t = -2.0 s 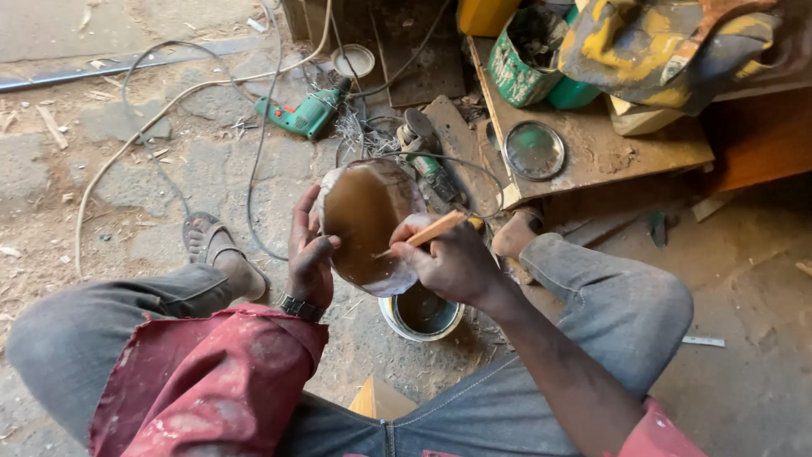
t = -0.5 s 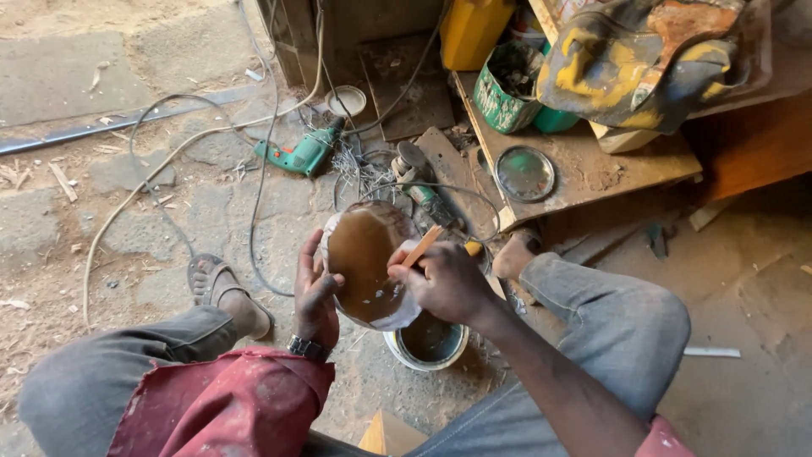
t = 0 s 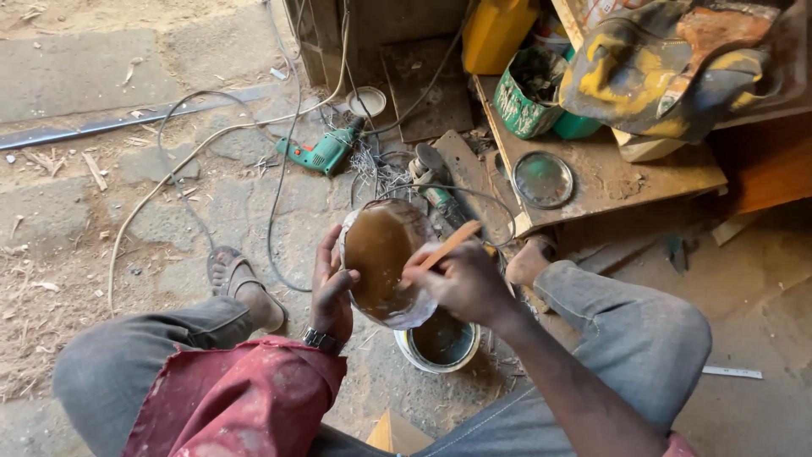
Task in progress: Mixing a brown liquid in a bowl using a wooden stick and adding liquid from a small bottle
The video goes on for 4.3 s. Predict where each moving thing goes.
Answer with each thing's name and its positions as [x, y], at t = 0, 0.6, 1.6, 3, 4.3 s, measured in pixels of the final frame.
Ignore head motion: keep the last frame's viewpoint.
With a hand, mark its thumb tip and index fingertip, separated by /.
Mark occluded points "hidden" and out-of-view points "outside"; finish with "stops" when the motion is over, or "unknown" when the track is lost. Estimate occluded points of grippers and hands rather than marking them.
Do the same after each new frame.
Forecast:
translucent plastic mixing bowl: [390, 263] [388, 261] [384, 260] [383, 254] [406, 290]
wooden stirring stick: [436, 255] [433, 258] [437, 252] [442, 246] [452, 263]
left hand: [356, 276]/[339, 228] [355, 276]/[336, 227] [350, 278]/[331, 231] [352, 275]/[324, 217] [364, 293]/[355, 254]
right hand: [407, 276]/[410, 277] [409, 276]/[408, 273] [407, 271]/[407, 270] [415, 260]/[414, 258] [426, 282]/[422, 282]

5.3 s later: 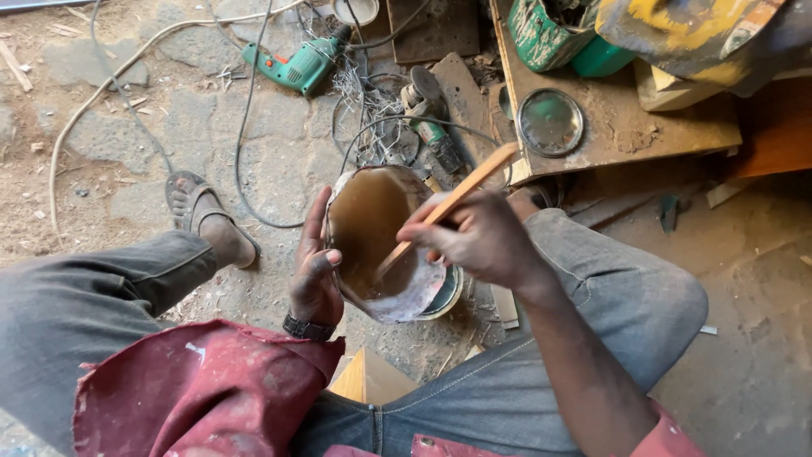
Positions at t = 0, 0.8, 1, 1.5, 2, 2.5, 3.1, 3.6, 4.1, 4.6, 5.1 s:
translucent plastic mixing bowl: [386, 244] [377, 240] [377, 237] [375, 237] [372, 237] [374, 235] [370, 230] [375, 234] stops
wooden stirring stick: [447, 207] [407, 218] [430, 210] [418, 224] [409, 236] [444, 218] [444, 216] [424, 224] [410, 236] [426, 218] [420, 220]
left hand: [337, 259]/[325, 189] [335, 257]/[319, 188] [334, 255]/[317, 188] [332, 255]/[315, 189] [330, 258]/[313, 190] [327, 257]/[308, 188] [325, 256]/[302, 190] [331, 256]/[312, 193] stops
right hand: [406, 234]/[407, 232] [370, 247]/[373, 245] [387, 232]/[390, 231] [369, 238]/[391, 245] [374, 249]/[392, 252] [389, 233]/[408, 248] [397, 226]/[419, 242] [382, 238]/[399, 246] [373, 249]/[389, 252] [381, 226]/[392, 235] [379, 239]/[394, 248]

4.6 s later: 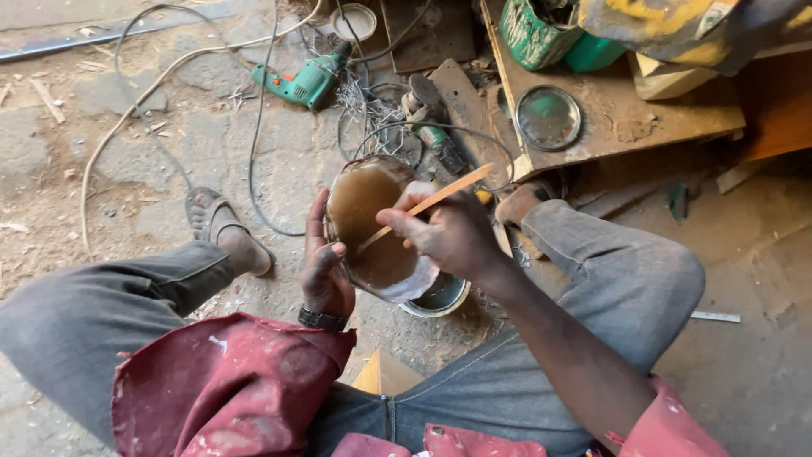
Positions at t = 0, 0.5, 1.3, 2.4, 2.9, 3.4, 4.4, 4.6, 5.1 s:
wooden stirring stick: [424, 206] [418, 208] [423, 206] [440, 195] [414, 212] [419, 209] [423, 205] [407, 214] [424, 206]
left hand: [343, 251]/[323, 191] [343, 249]/[325, 193] [345, 249]/[335, 204] [344, 249]/[328, 190] stops
right hand: [382, 215]/[393, 224] [380, 227]/[395, 235] [377, 215]/[379, 212] [396, 203]/[423, 228] [385, 227]/[399, 228] [389, 222]/[405, 232] [386, 222]/[402, 233] [377, 229]/[395, 238] [382, 217]/[401, 230]

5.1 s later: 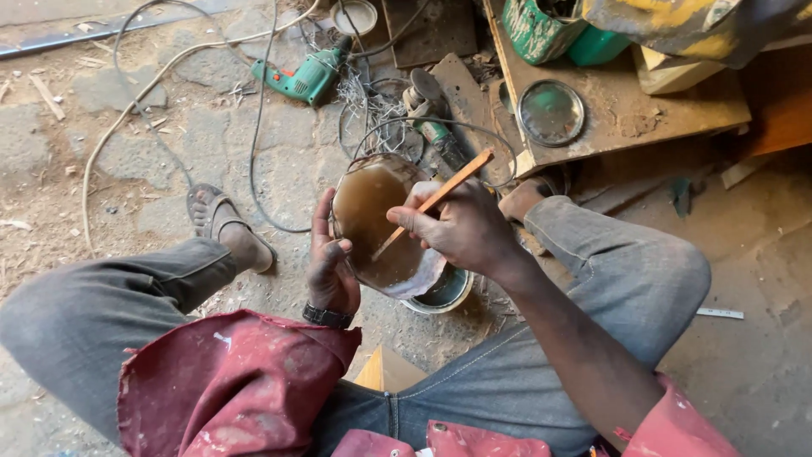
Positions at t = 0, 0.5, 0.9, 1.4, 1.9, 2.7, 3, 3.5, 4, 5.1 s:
wooden stirring stick: [430, 203] [431, 204] [433, 198] [426, 209] [417, 215] [405, 222] [411, 221] [414, 215] [427, 208] [433, 204]
right hand: [389, 214]/[407, 228] [395, 219]/[414, 232] [391, 218]/[412, 229] [389, 218]/[404, 231] [377, 232]/[392, 237] [373, 235]/[385, 238] [374, 235]/[389, 238] [385, 234]/[402, 242] [391, 220]/[410, 232] [399, 220]/[412, 230]

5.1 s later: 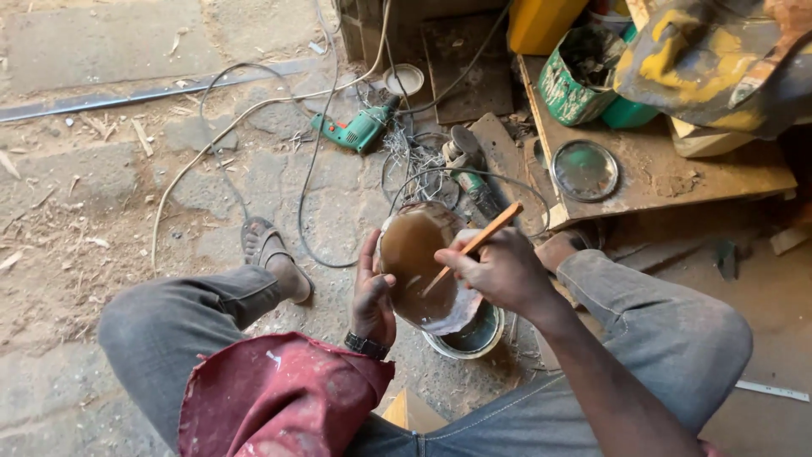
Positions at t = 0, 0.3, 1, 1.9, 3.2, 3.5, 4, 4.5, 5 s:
wooden stirring stick: [472, 246] [476, 245] [457, 257] [469, 252] [456, 258] [463, 252] [459, 254] [459, 258] [479, 247]
right hand: [440, 258]/[451, 269] [447, 256]/[458, 270] [432, 266]/[443, 275] [437, 264]/[446, 269] [431, 273]/[440, 283] [435, 270]/[443, 277] [432, 268]/[442, 275] [434, 276]/[441, 284] [449, 273]/[451, 277]

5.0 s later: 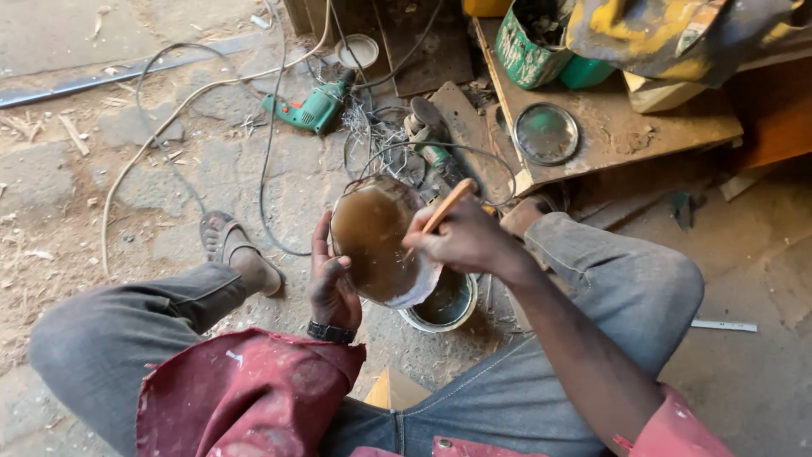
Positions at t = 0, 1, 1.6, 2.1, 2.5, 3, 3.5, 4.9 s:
translucent plastic mixing bowl: [386, 241] [403, 242] [420, 242] [414, 239] [409, 240] [411, 242] [405, 236] [415, 242]
wooden stirring stick: [435, 220] [466, 191] [499, 192] [463, 210] [462, 220] [433, 230] [448, 212] [449, 210]
left hand: [350, 261]/[328, 213] [361, 256]/[348, 218] [380, 256]/[366, 216] [377, 257]/[360, 210] [372, 257]/[354, 208] [373, 255]/[360, 216] [368, 251]/[353, 212] [380, 257]/[360, 214]
right hand: [407, 250]/[409, 253] [429, 193]/[436, 215] [466, 192]/[475, 220] [429, 216]/[433, 227] [425, 231]/[436, 243] [404, 234]/[415, 242] [417, 217]/[424, 221] [420, 214]/[419, 213]

